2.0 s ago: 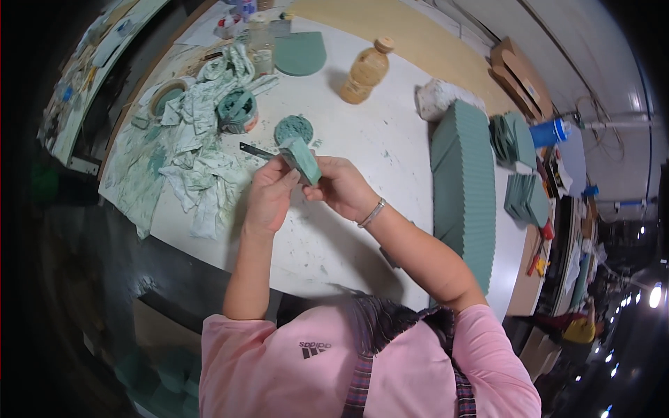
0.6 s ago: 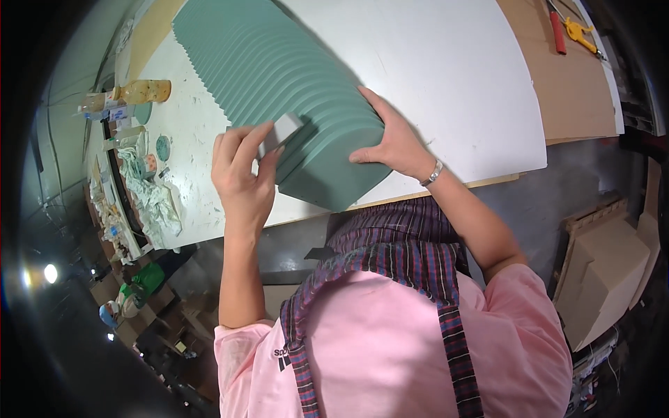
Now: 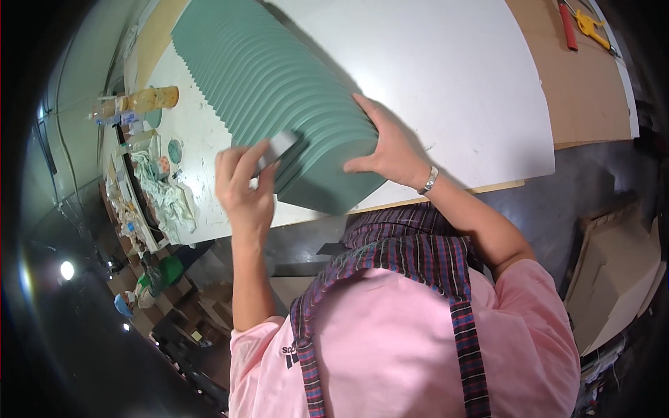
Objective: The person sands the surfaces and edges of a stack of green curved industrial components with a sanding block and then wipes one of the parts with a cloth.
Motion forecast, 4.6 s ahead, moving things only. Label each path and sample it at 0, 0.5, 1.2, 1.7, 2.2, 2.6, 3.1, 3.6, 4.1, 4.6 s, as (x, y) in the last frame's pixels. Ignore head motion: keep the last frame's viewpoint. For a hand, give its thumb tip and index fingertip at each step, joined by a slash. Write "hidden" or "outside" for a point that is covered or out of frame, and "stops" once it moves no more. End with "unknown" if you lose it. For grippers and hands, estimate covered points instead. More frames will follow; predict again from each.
grey sanding block with a green-stained face: (274, 152) (274, 151) (279, 172) (280, 161) (295, 144) (332, 150) (285, 191) (255, 220) (258, 147) (242, 147)
left hand: (270, 166)/(266, 141) (265, 174)/(257, 149) (279, 185)/(273, 162) (276, 180)/(268, 159) (285, 167)/(278, 143) (312, 172)/(309, 147) (283, 207)/(277, 185) (260, 228)/(247, 211) (266, 152)/(253, 139) (256, 140)/(242, 136)

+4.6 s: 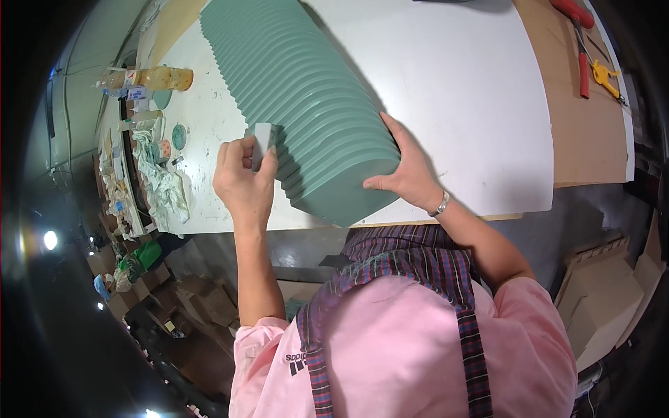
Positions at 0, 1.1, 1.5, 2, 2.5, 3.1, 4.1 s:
grey sanding block with a green-stained face: (262, 146) (315, 105) (269, 145) (289, 140) (262, 172) (273, 169) (303, 161)
left hand: (278, 141)/(264, 135) (300, 122)/(304, 96) (262, 157)/(262, 134) (283, 154)/(283, 132) (257, 185)/(254, 163) (269, 180)/(264, 160) (296, 174)/(297, 155)

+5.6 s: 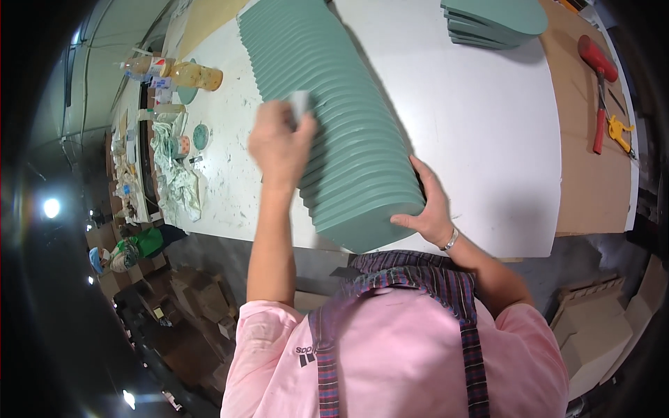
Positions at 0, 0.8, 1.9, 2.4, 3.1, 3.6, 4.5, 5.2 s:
grey sanding block with a green-stained face: (299, 109) (272, 120) (305, 88) (271, 138) (271, 146) (284, 121) (327, 136) (255, 185)
left hand: (306, 115)/(290, 112) (270, 128)/(269, 110) (294, 100)/(298, 79) (265, 151)/(265, 127) (263, 154)/(265, 136) (282, 130)/(284, 110) (312, 145)/(331, 124) (256, 192)/(256, 172)

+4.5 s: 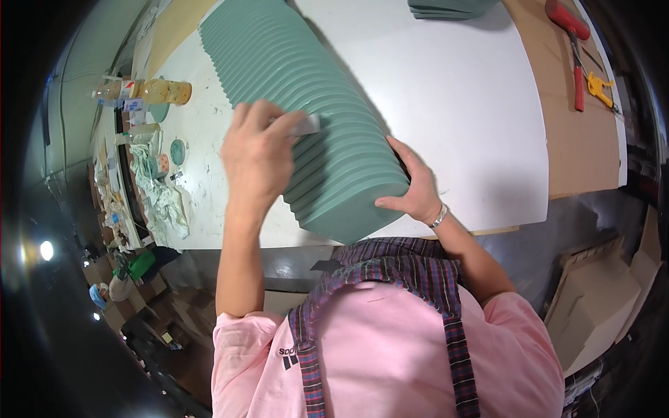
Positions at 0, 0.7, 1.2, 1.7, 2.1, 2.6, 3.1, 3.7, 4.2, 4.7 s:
grey sanding block with a green-stained face: (299, 126) (234, 189) (241, 177) (238, 169) (235, 159) (245, 149) (257, 129) (237, 165) (317, 116) (234, 110)
left hand: (285, 138)/(301, 114) (236, 196)/(232, 175) (242, 188)/(241, 165) (241, 181)/(237, 160) (239, 167)/(235, 147) (241, 164)/(237, 143) (260, 140)/(255, 119) (239, 176)/(235, 154) (308, 134)/(309, 109) (242, 119)/(232, 103)

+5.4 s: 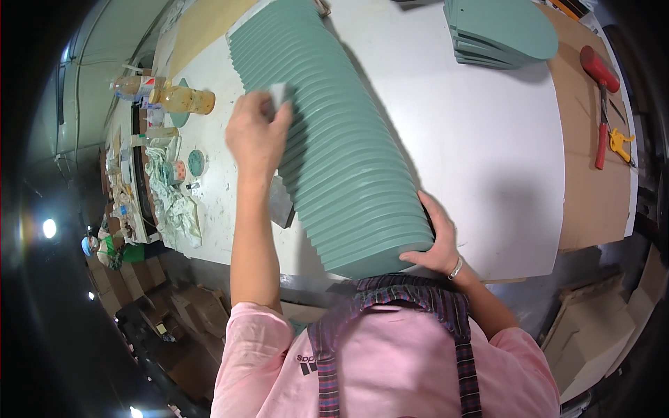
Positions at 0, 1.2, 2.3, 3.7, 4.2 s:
grey sanding block with a green-stained face: (278, 100) (288, 76) (242, 147) (249, 145) (271, 121)
left hand: (281, 107)/(266, 101) (278, 90)/(281, 72) (243, 154)/(242, 134) (250, 153)/(246, 134) (266, 129)/(262, 111)

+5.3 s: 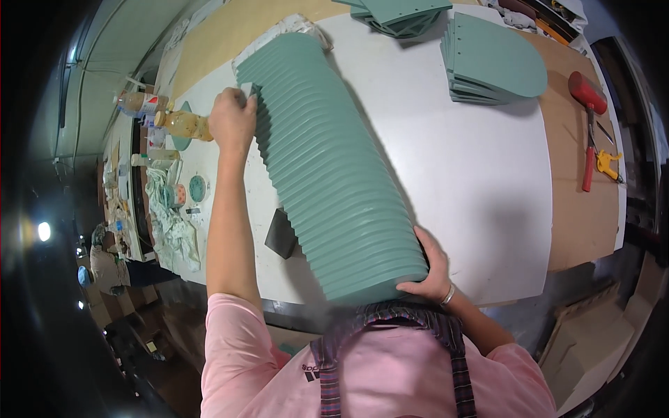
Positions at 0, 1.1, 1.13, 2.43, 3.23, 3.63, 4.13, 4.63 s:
grey sanding block with a green-stained face: (249, 95) (315, 82) (299, 74) (280, 150) (264, 151) (254, 121) (304, 61) (262, 44)
left hand: (255, 94)/(243, 97) (318, 85)/(308, 74) (305, 81)/(295, 71) (284, 159)/(271, 149) (269, 155)/(257, 149) (271, 125)/(259, 121) (295, 68)/(283, 61) (276, 46)/(263, 46)

